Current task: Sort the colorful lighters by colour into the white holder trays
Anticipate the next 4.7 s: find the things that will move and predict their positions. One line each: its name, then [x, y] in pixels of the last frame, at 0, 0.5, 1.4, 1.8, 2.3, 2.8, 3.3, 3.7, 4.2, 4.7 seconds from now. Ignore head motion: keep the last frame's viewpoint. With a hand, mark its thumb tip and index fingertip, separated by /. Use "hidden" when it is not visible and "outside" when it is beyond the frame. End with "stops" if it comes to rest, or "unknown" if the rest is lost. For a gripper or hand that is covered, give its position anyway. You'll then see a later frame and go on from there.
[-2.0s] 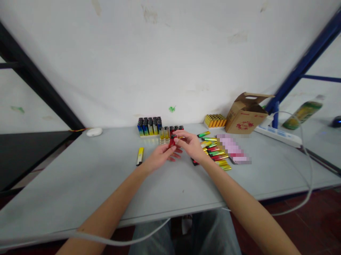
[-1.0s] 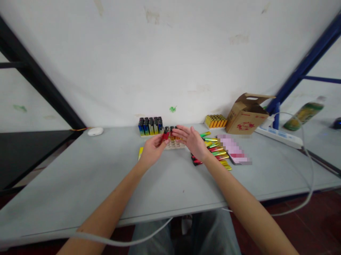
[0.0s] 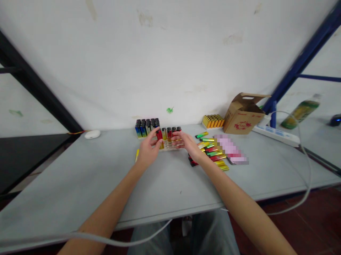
left hand: [163, 139]/[159, 128] [163, 136]/[162, 128] [162, 136]/[164, 131] [162, 138]/[164, 129] [160, 138]/[160, 138] [163, 142]/[162, 144] [164, 142]/[163, 146] [163, 141]/[162, 145] [160, 142]/[163, 142] [160, 141]/[162, 142]
right hand: [179, 131]/[173, 135] [175, 135]/[171, 138] [173, 139]/[170, 140] [172, 149]/[169, 147] [175, 149]/[169, 149] [199, 143]/[188, 140] [200, 146]/[192, 142] [195, 141]/[187, 140] [199, 149]/[188, 146] [193, 148]/[188, 144]

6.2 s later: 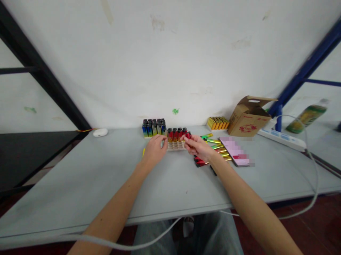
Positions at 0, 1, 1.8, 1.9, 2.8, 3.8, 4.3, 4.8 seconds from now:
red and gold lighter: [189, 137] [188, 141] [184, 143] [183, 143] [179, 141] [179, 143] [175, 138] [168, 136]
left hand: [166, 140]/[168, 141] [171, 143]/[172, 143] [182, 152]/[180, 148] [183, 152]/[181, 148] [182, 146]/[183, 149] [181, 150]/[181, 153] [183, 142]/[179, 142] [171, 138]/[172, 138]
right hand: [187, 137]/[184, 139] [190, 130]/[184, 141] [179, 141]/[185, 142] [179, 140]/[185, 142] [182, 139]/[178, 136] [183, 141]/[181, 146] [196, 128]/[182, 132] [198, 129]/[181, 134]

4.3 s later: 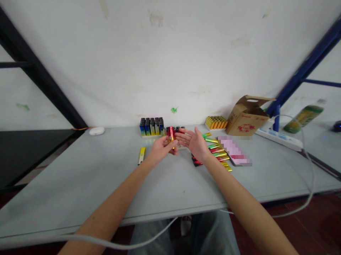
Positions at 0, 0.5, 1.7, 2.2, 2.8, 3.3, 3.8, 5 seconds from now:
red and gold lighter: [173, 137] [165, 135] [161, 142] [163, 143] [164, 143] [163, 143] [166, 144] [156, 133]
left hand: [180, 141]/[176, 141] [169, 137]/[170, 137] [159, 129]/[161, 147] [162, 134]/[163, 147] [162, 134]/[164, 146] [162, 135]/[164, 147] [162, 131]/[168, 147] [163, 131]/[164, 129]

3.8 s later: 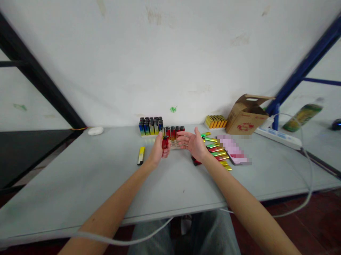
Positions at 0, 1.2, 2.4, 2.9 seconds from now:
red and gold lighter: [165, 144] [156, 133] [160, 136] [161, 138]
left hand: [162, 130]/[168, 146] [163, 131]/[164, 129] [162, 136]/[159, 133] [165, 138]/[163, 135]
right hand: [195, 127]/[178, 135] [197, 126]/[180, 133] [179, 136]/[174, 139] [178, 138]/[174, 139]

